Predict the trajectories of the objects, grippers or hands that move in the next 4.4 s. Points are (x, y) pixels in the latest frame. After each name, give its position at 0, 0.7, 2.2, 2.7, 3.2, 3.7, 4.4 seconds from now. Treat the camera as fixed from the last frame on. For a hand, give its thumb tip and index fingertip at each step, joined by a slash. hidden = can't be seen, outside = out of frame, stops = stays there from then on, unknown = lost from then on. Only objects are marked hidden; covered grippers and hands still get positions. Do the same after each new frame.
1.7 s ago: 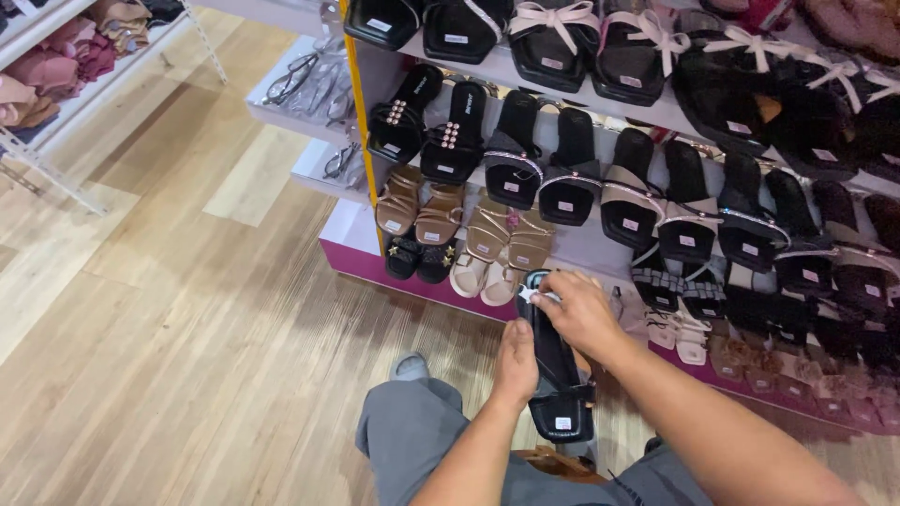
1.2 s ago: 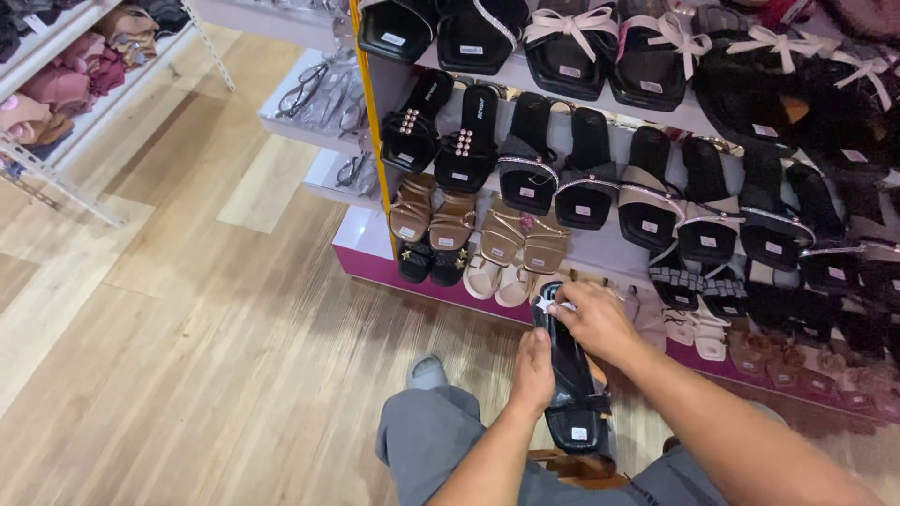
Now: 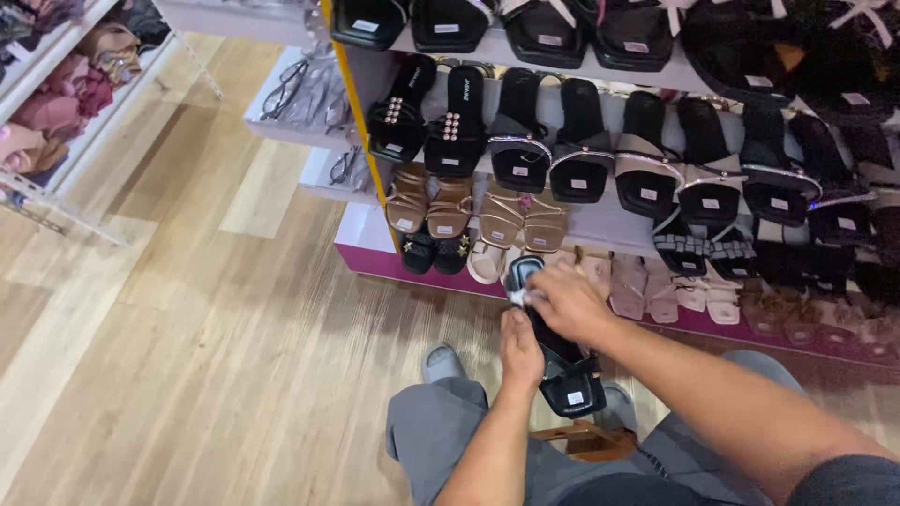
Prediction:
pair of black strappy sandals: (554, 340) (559, 334) (571, 343) (549, 335) (531, 324) (530, 333) (516, 340)
small white wipe: (520, 297) (552, 286) hidden (542, 274) (514, 264) (525, 302) (509, 279)
left hand: (518, 312)/(529, 311) (529, 307)/(531, 319) (588, 331)/(555, 303) (566, 325)/(533, 310) (500, 305)/(505, 314) (496, 307)/(508, 313) (486, 313)/(490, 316)
right hand: (530, 300)/(531, 291) (551, 291)/(554, 283) (558, 319)/(545, 307) (549, 279)/(544, 274) (515, 265)/(516, 259) (529, 307)/(531, 305) (508, 285)/(513, 282)

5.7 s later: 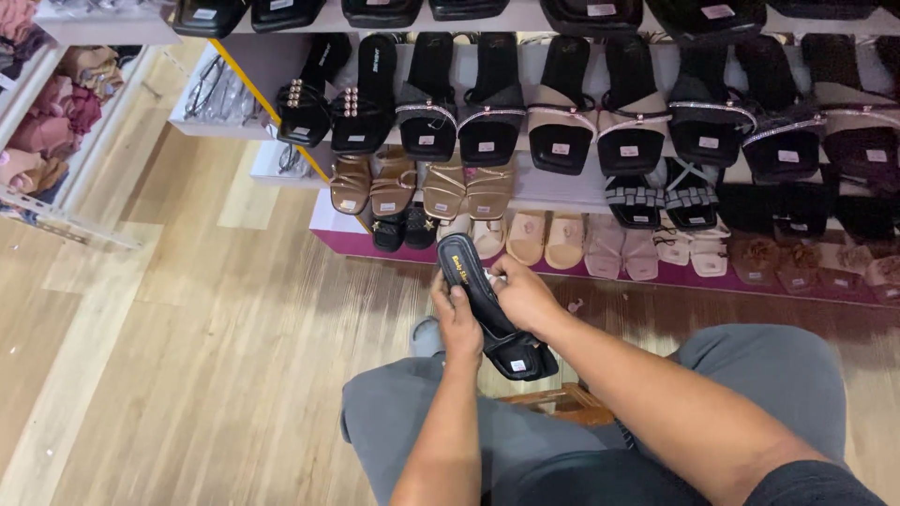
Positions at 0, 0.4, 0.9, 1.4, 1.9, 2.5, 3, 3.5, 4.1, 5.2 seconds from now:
pair of black strappy sandals: (491, 309) (496, 307) (499, 304) (494, 319) (494, 336) (482, 323) (489, 318) (495, 319) (489, 318) (477, 314)
small white wipe: (494, 278) (489, 273) (497, 264) (479, 297) (454, 279) (472, 312) (482, 296) (490, 285) (486, 279) (494, 329)
left hand: (451, 288)/(439, 272) (474, 280)/(460, 265) (491, 274)/(482, 267) (465, 284)/(484, 284) (462, 280)/(484, 286) (438, 287)/(473, 290) (440, 294)/(464, 284) (463, 287)/(467, 275) (453, 289)/(456, 275) (436, 286)/(444, 284)
right hand: (490, 280)/(489, 276) (490, 276)/(490, 271) (500, 266)/(499, 261) (489, 302)/(486, 294) (460, 276)/(459, 271) (478, 309)/(476, 305) (490, 300)/(488, 288) (501, 286)/(498, 276) (496, 280)/(493, 270) (502, 325)/(504, 323)

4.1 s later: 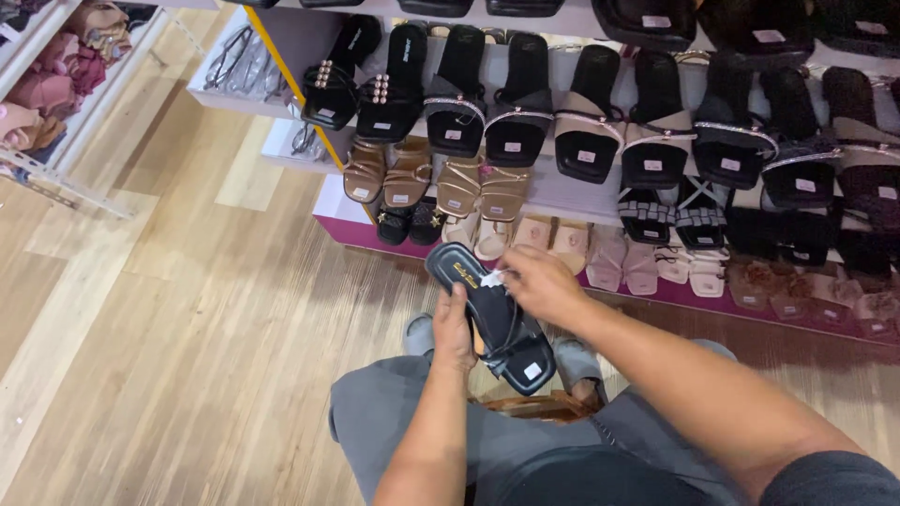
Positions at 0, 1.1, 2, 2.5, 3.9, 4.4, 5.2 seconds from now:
pair of black strappy sandals: (491, 318) (481, 313) (462, 304) (461, 298) (471, 289) (488, 289) (502, 277)
small white wipe: (494, 278) (497, 328) (504, 307) (513, 306) (528, 328) (555, 288) (560, 309)
left hand: (458, 285)/(461, 272) (442, 281)/(450, 279) (417, 284)/(423, 280) (412, 284)/(413, 272) (419, 265)/(425, 267) (432, 265)/(438, 261) (454, 251)/(453, 260)
right hand: (504, 279)/(502, 270) (506, 325)/(508, 323) (511, 315)/(509, 310) (525, 310)/(521, 305) (538, 334)/(531, 327) (568, 292)/(562, 280) (567, 311)/(558, 302)

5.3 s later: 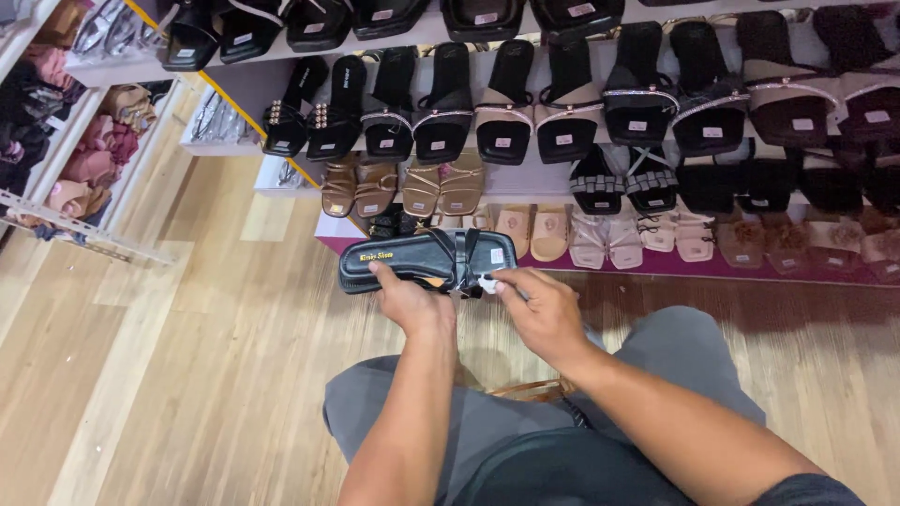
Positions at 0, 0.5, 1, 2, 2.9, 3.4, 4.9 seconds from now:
pair of black strappy sandals: (429, 263) (431, 253) (423, 262) (447, 257) (462, 275) (474, 274) (485, 286)
small white wipe: (488, 284) (478, 277) (478, 285) (479, 273) (473, 288) (508, 296) (532, 290)
left hand: (374, 243)/(384, 250) (374, 244)/(385, 244) (380, 242)/(393, 234) (446, 213)/(406, 220) (447, 227)/(424, 234) (472, 223)/(439, 231) (466, 230)/(443, 243)
right hand: (502, 285)/(491, 279) (482, 291)/(478, 290) (491, 282)/(490, 283) (491, 265)/(484, 265) (482, 282)/(476, 281) (520, 288)/(517, 286) (529, 285)/(529, 288)

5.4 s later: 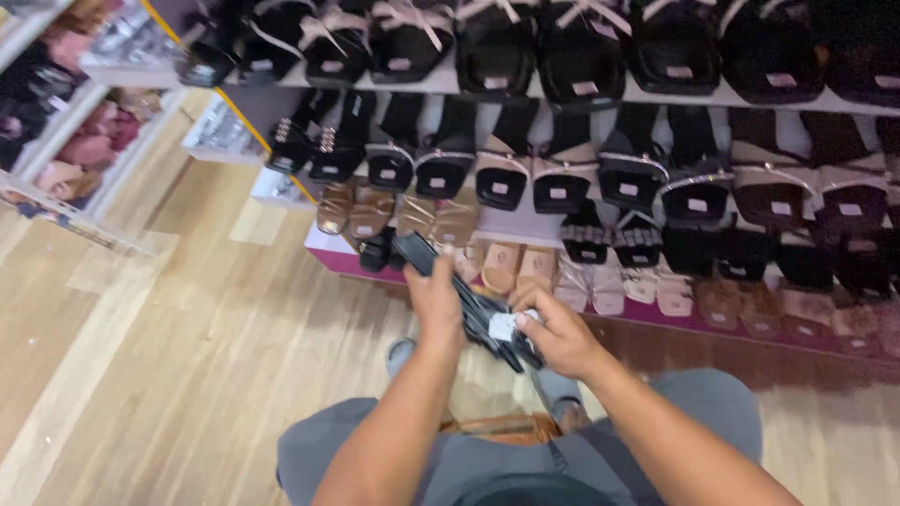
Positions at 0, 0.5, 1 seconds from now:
pair of black strappy sandals: (467, 302) (493, 296) (508, 293)
small white wipe: (526, 319) (517, 296) (533, 297)
left hand: (447, 253)/(429, 257) (482, 241)/(466, 246) (497, 245)/(488, 237)
right hand: (518, 314)/(517, 313) (527, 292)/(520, 287) (536, 299)/(535, 298)

